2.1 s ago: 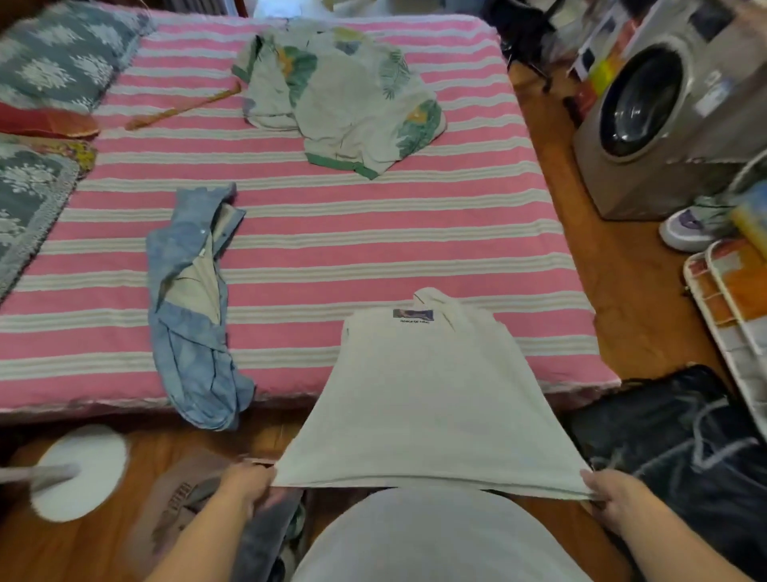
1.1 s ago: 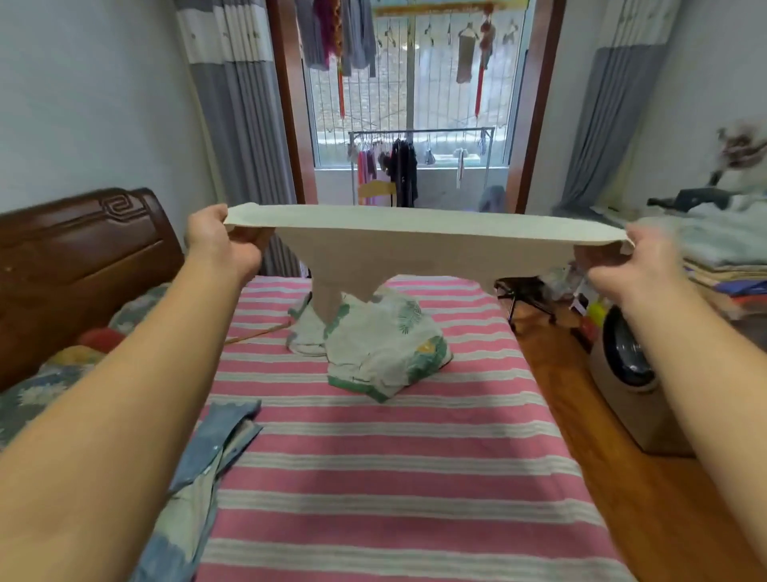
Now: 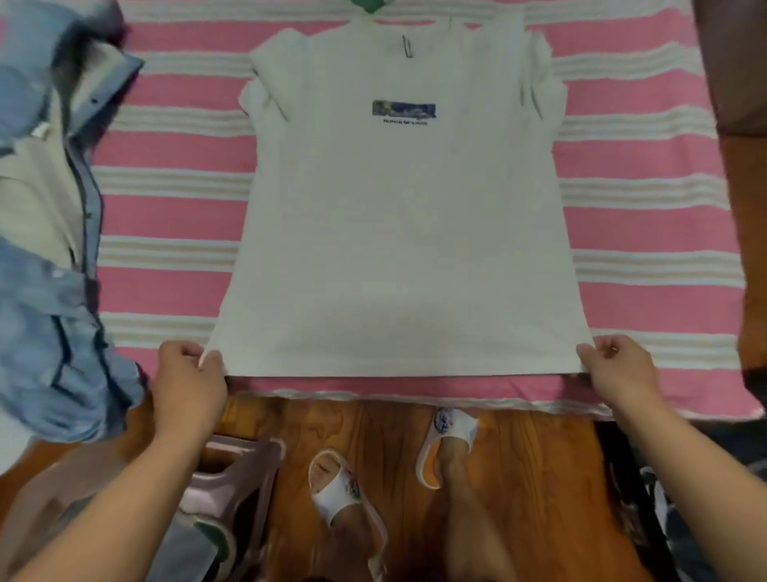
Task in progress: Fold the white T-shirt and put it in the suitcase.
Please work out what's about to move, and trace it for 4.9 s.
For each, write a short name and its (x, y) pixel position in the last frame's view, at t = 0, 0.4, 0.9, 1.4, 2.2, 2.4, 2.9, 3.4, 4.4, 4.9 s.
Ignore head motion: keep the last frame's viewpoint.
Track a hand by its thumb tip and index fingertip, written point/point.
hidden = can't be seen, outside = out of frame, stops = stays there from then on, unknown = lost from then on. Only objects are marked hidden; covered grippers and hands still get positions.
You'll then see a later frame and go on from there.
white T-shirt: (403, 210) (407, 222) (398, 204) (419, 179) (426, 189) (427, 186) (417, 215) (420, 213) (362, 211) (360, 201)
left hand: (211, 353)/(202, 355) (251, 357)/(251, 356) (452, 123)/(443, 97) (447, 131)/(437, 108) (450, 126)/(449, 96) (452, 94)/(447, 96) (472, 123)/(455, 106) (455, 73)/(460, 31) (335, 120)/(330, 99) (361, 368)/(352, 380)
right hand: (583, 344)/(589, 352) (586, 329)/(590, 327) (524, 93)/(542, 91) (627, 98)/(632, 121) (601, 132)/(599, 132) (595, 64)/(592, 46) (596, 249)/(590, 258) (549, 363)/(551, 360) (379, 381)/(392, 375) (460, 371)/(465, 384)

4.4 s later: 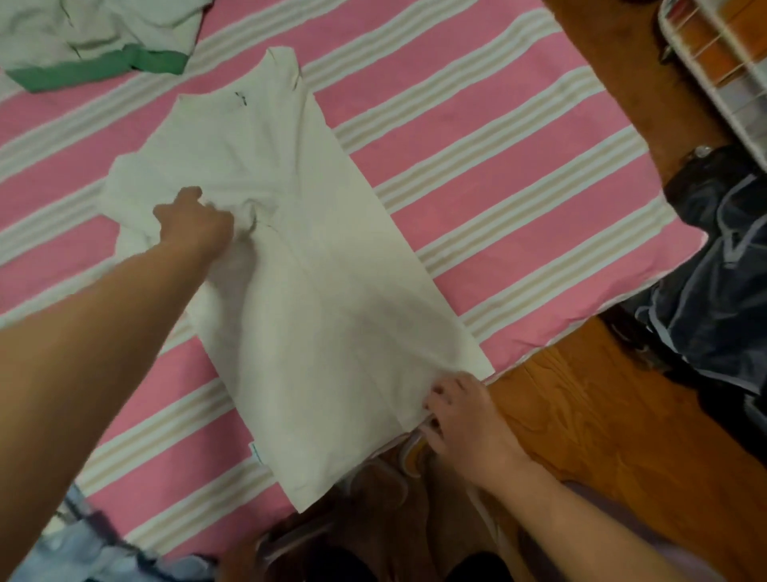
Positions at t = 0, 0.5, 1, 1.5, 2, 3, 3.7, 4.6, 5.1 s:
white T-shirt: (306, 282) (297, 274) (295, 283) (280, 242) (278, 238) (280, 245) (283, 246) (260, 216) (286, 227)
left hand: (224, 216)/(202, 195) (397, 418)/(398, 436) (293, 307)/(299, 318) (189, 157)/(178, 161) (167, 182)/(169, 189) (165, 198)/(157, 197) (169, 204)/(159, 201) (160, 95)/(170, 85) (267, 118)/(269, 122)
right hand: (423, 424)/(429, 409) (477, 362)/(489, 373) (443, 267)/(442, 269) (312, 71)/(281, 49) (282, 60)/(277, 43) (254, 246)/(248, 253) (274, 68)/(269, 62) (305, 200)/(297, 197) (324, 220)/(326, 220)

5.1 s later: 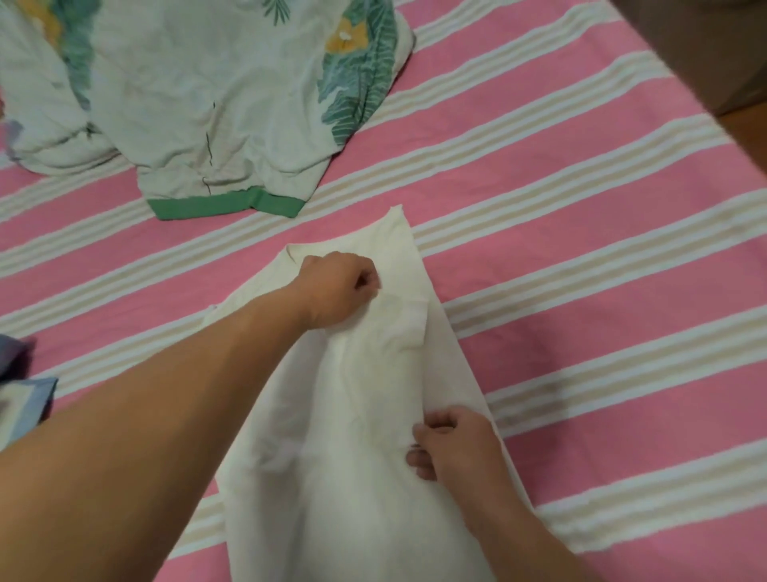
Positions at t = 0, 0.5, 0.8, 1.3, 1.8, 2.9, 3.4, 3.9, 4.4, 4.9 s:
white T-shirt: (366, 432) (350, 425) (353, 426) (358, 442) (357, 455) (350, 455) (357, 446) (347, 455) (348, 480) (324, 492)
left hand: (372, 287)/(373, 291) (317, 301)/(329, 291) (327, 257)/(316, 263) (368, 438)/(358, 420) (351, 437)/(344, 448) (347, 440)/(354, 421) (347, 311)/(330, 268) (243, 415)/(212, 381) (141, 493)/(164, 507) (186, 504)/(189, 507)
right hand: (416, 426)/(418, 427) (391, 299)/(400, 302) (404, 274)/(410, 280) (409, 278)/(416, 287) (407, 288)/(425, 275) (307, 264)/(303, 260) (399, 326)/(396, 282) (360, 475)/(339, 414) (348, 469)/(338, 406) (129, 453)/(147, 426)

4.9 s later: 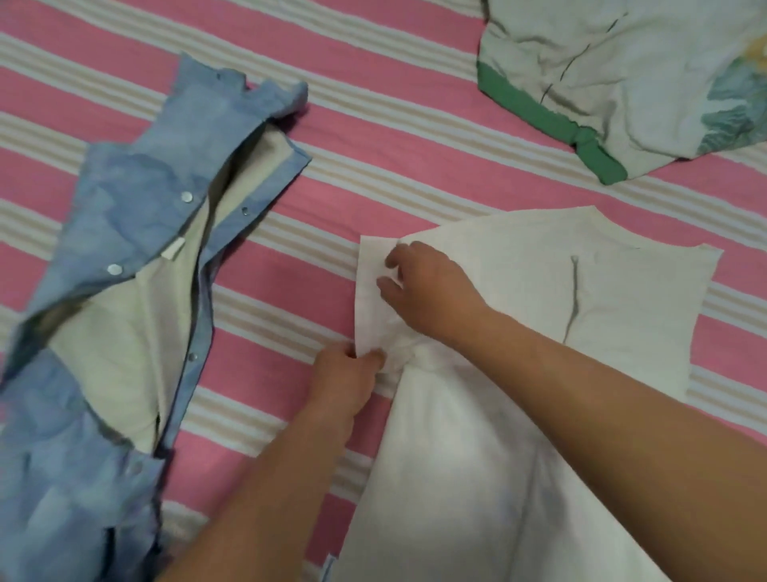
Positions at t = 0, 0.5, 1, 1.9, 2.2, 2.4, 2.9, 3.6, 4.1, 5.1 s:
white T-shirt: (509, 432) (519, 433) (514, 459) (608, 502) (573, 455) (587, 459) (584, 443) (572, 415) (571, 396) (644, 431)
left hand: (379, 349)/(380, 353) (396, 377)/(385, 362) (371, 552)/(348, 516) outside outside outside outside (604, 353)/(590, 301) (641, 268)/(633, 223) (604, 292)/(630, 315)
right hand: (381, 278)/(391, 265) (566, 277)/(578, 224) (552, 364)/(556, 370) outside (725, 357)/(724, 342) (751, 325)/(737, 309) (737, 371)/(744, 347) (744, 320)/(743, 310) outside/(755, 369) (678, 374)/(664, 317)

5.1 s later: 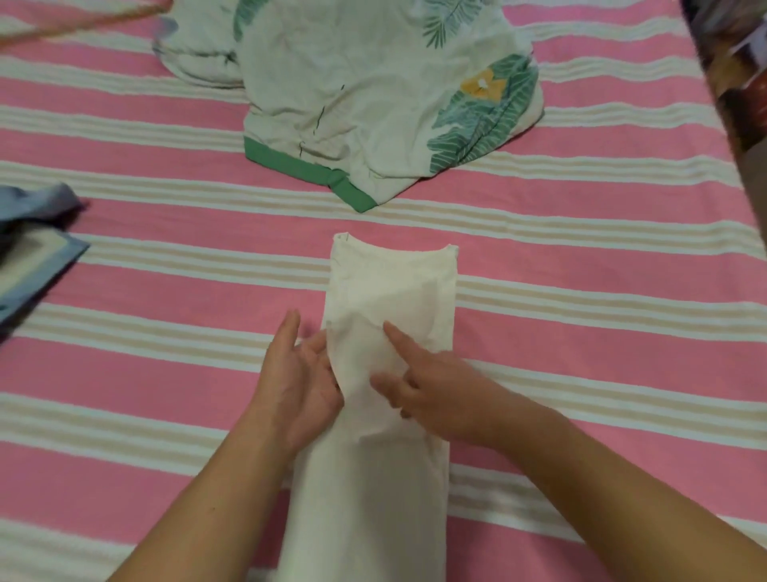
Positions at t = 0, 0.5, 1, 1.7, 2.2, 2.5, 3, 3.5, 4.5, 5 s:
white T-shirt: (381, 438) (381, 439) (378, 438) (375, 435) (362, 557) (364, 563) (367, 560) outside outside outside
left hand: (307, 309)/(358, 324) (349, 332)/(328, 321) (389, 383)/(391, 360) (338, 274)/(338, 273) (285, 461)/(301, 418) (367, 411)/(375, 361) outside outside outside outside
right hand: (370, 372)/(381, 319) (439, 286)/(438, 293) (434, 289)/(423, 267) (439, 278)/(441, 276) (476, 468)/(455, 430) (393, 414)/(399, 362) outside outside outside outside

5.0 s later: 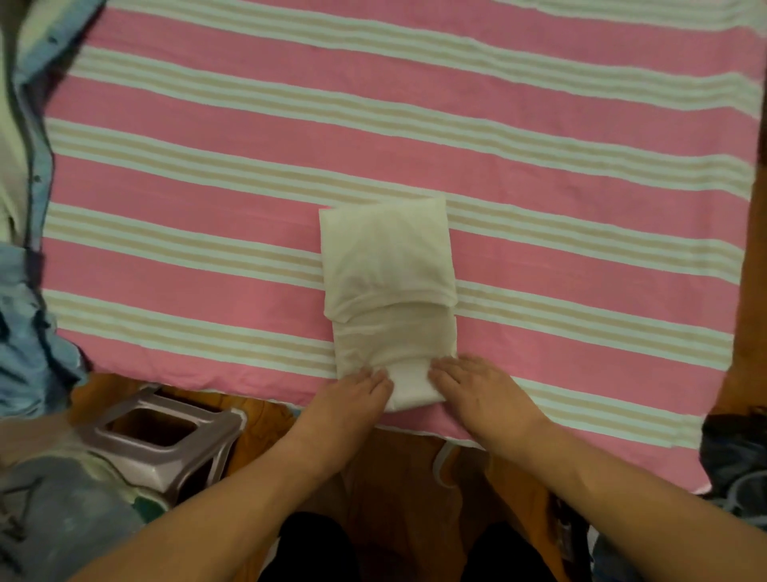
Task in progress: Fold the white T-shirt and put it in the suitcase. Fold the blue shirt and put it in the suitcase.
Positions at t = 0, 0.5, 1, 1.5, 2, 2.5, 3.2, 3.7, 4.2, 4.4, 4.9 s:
white T-shirt: (391, 306) (391, 320) (399, 309) (392, 326) outside outside outside outside outside outside hidden
left hand: (358, 428)/(386, 395) (324, 280)/(323, 261) (396, 300)/(387, 262) (361, 336)/(361, 296) outside outside outside outside outside outside outside
right hand: (450, 407)/(435, 388) (435, 270)/(436, 262) (415, 307)/(429, 266) (425, 332)/(427, 288) outside outside outside outside outside outside outside/(377, 581)

